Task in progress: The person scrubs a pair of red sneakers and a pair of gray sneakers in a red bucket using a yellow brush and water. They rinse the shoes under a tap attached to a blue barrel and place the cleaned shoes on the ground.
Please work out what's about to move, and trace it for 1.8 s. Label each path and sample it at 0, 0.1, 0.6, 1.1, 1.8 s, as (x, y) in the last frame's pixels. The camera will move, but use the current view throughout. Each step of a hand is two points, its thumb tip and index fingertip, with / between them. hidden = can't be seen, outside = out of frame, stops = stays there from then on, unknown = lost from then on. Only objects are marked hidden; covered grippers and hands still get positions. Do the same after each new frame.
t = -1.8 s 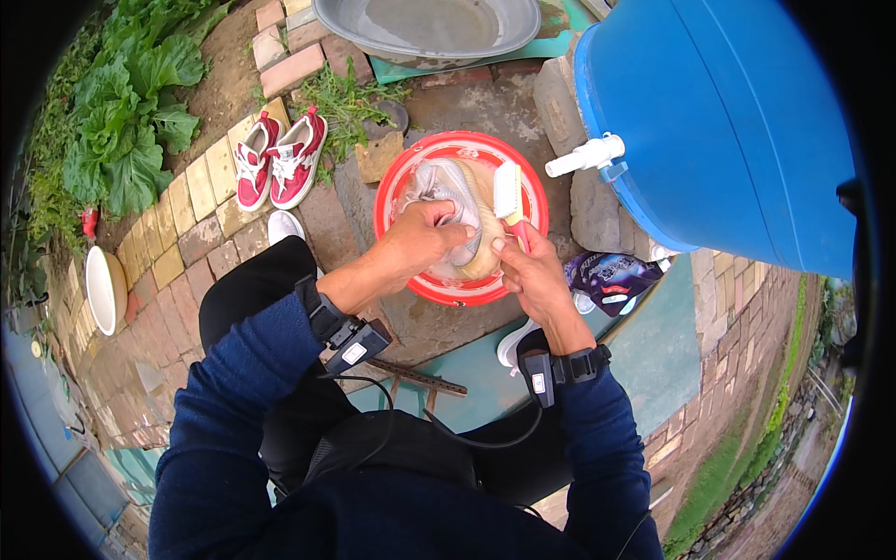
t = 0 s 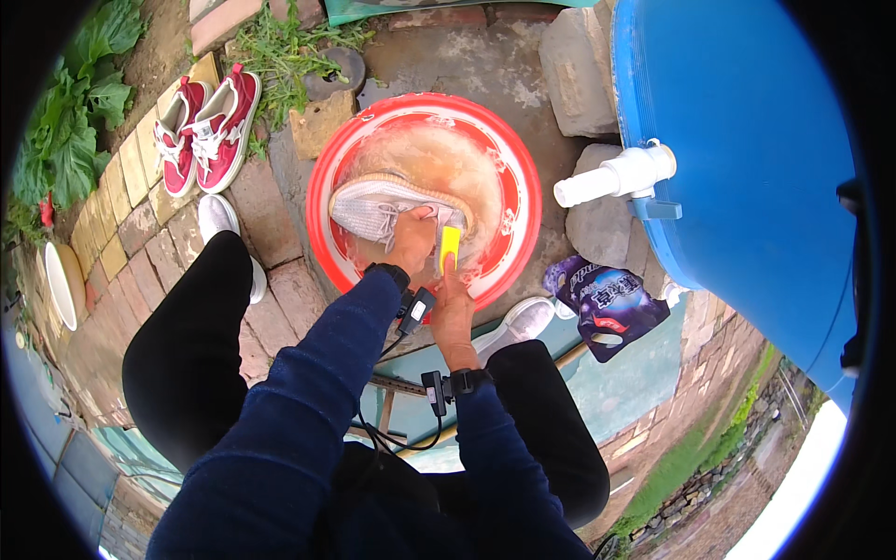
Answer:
yellow scrub brush: (449, 249) (451, 255) (469, 248) (467, 218) (477, 225)
left hand: (436, 215)/(439, 207) (434, 216)/(436, 207) (438, 211)/(435, 200) (395, 233)/(407, 196) (411, 226)/(427, 217)
right hand: (442, 285)/(447, 256) (450, 291)/(457, 263) (459, 276)/(474, 251) (462, 250)/(470, 220) (473, 238)/(478, 234)

